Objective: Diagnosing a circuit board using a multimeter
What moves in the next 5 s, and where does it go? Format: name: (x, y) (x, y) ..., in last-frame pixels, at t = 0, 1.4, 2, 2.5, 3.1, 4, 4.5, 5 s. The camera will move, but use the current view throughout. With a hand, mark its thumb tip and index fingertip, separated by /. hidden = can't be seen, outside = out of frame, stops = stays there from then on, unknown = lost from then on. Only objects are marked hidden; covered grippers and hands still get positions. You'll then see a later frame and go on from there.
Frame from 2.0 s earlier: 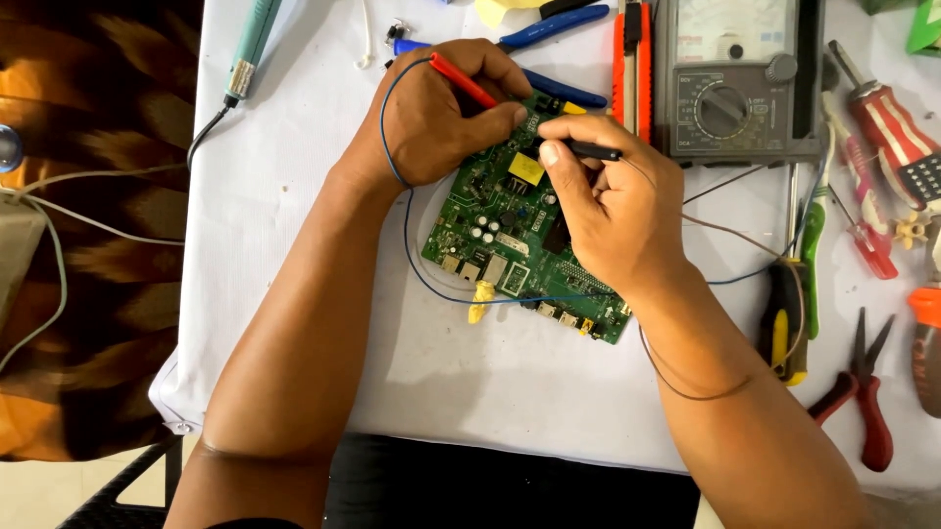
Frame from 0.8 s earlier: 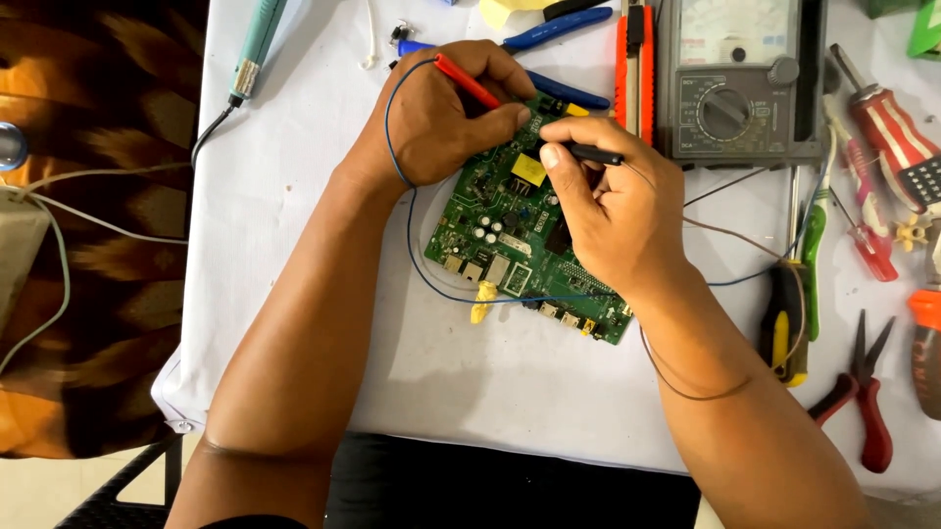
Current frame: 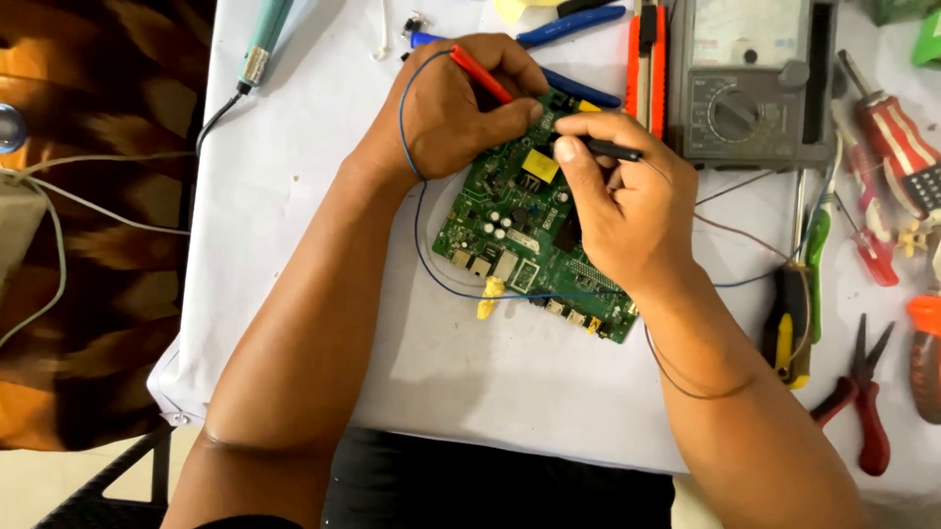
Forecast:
red multimeter probe: (482, 76) (459, 64) (463, 66) (452, 88) (463, 92) (471, 96) (481, 79) (495, 79)
black multimeter probe: (607, 148) (624, 149) (597, 155) (593, 153) (594, 152) (602, 155) (624, 152) (643, 149)
left hand: (534, 114)/(537, 95) (518, 107)/(527, 83) (519, 108)/(527, 86) (504, 142)/(517, 115) (510, 147)/(519, 123) (512, 150)/(520, 119) (520, 139)/(536, 105) (528, 133)/(547, 103)
right hand: (568, 142)/(561, 138) (586, 134)/(574, 134) (563, 148)/(552, 146) (559, 149)/(552, 146) (557, 148)/(551, 140) (564, 145)/(556, 141) unknown

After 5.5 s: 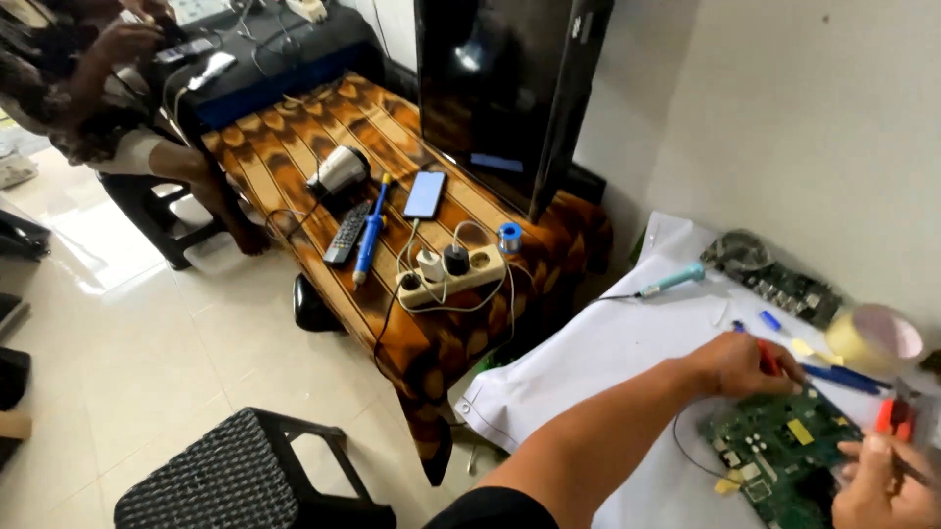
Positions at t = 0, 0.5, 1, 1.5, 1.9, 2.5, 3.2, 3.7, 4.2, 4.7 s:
red multimeter probe: (770, 363) (737, 408) (728, 406) (717, 387) (734, 408) (739, 418) (759, 438) (758, 452) (757, 466) (785, 442)
black multimeter probe: (906, 467) (911, 525) outside outside outside outside outside outside outside outside
green circuit board with yellow transformer: (787, 466) (787, 466) (787, 466) (787, 466) (787, 466) (791, 487) (828, 516) stops
left hand: (795, 392)/(799, 385) (763, 409)/(775, 403) (748, 414)/(764, 401) (747, 392)/(757, 390) (769, 417)/(782, 406) (782, 430)/(789, 425) (792, 471)/(799, 459) (789, 489)/(790, 477) (779, 492)/(790, 483) (806, 480)/(815, 469)
right hand: (873, 428)/(849, 447) (864, 489)/(860, 480) outside outside outside outside/(873, 520) outside outside outside (831, 516)/(830, 511)

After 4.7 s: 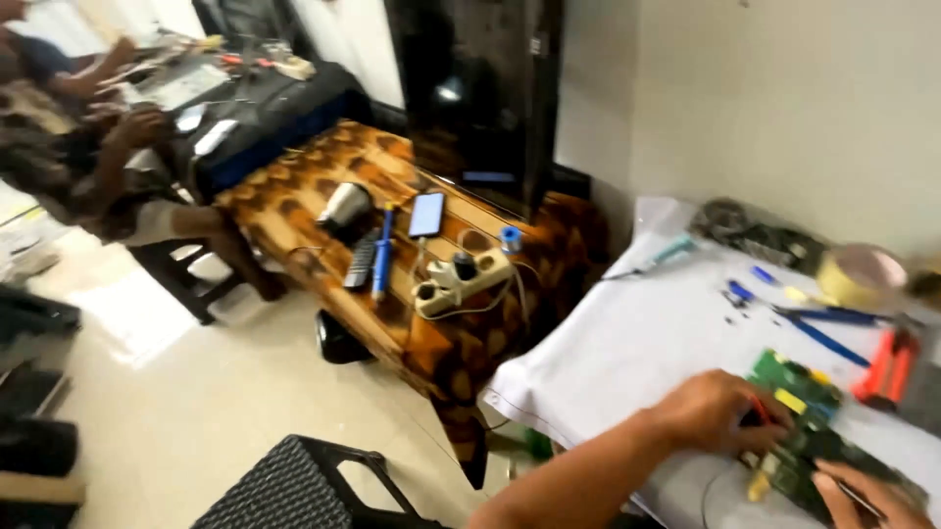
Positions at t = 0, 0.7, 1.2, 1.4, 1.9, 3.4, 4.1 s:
red multimeter probe: (759, 408) (741, 427) (728, 444) (722, 433) (743, 428) (728, 397) (754, 428)
black multimeter probe: (856, 497) (833, 518) outside (815, 521) (843, 516) (869, 511) (866, 515)
green circuit board with yellow transformer: (806, 438) (806, 438) (806, 438) (806, 438) (806, 438) (797, 467) (819, 479)
left hand: (780, 438)/(788, 429) (755, 454)/(767, 450) (747, 472)/(758, 459) (746, 461)/(748, 445) (770, 453)/(778, 446) (760, 413)/(762, 405) (785, 459)/(789, 444)
right hand: (812, 473)/(813, 471) (795, 493)/(797, 487) (787, 511)/(788, 501) (788, 504)/(793, 496) (812, 491)/(810, 479) (820, 497)/(856, 474) (849, 500)/(851, 474)

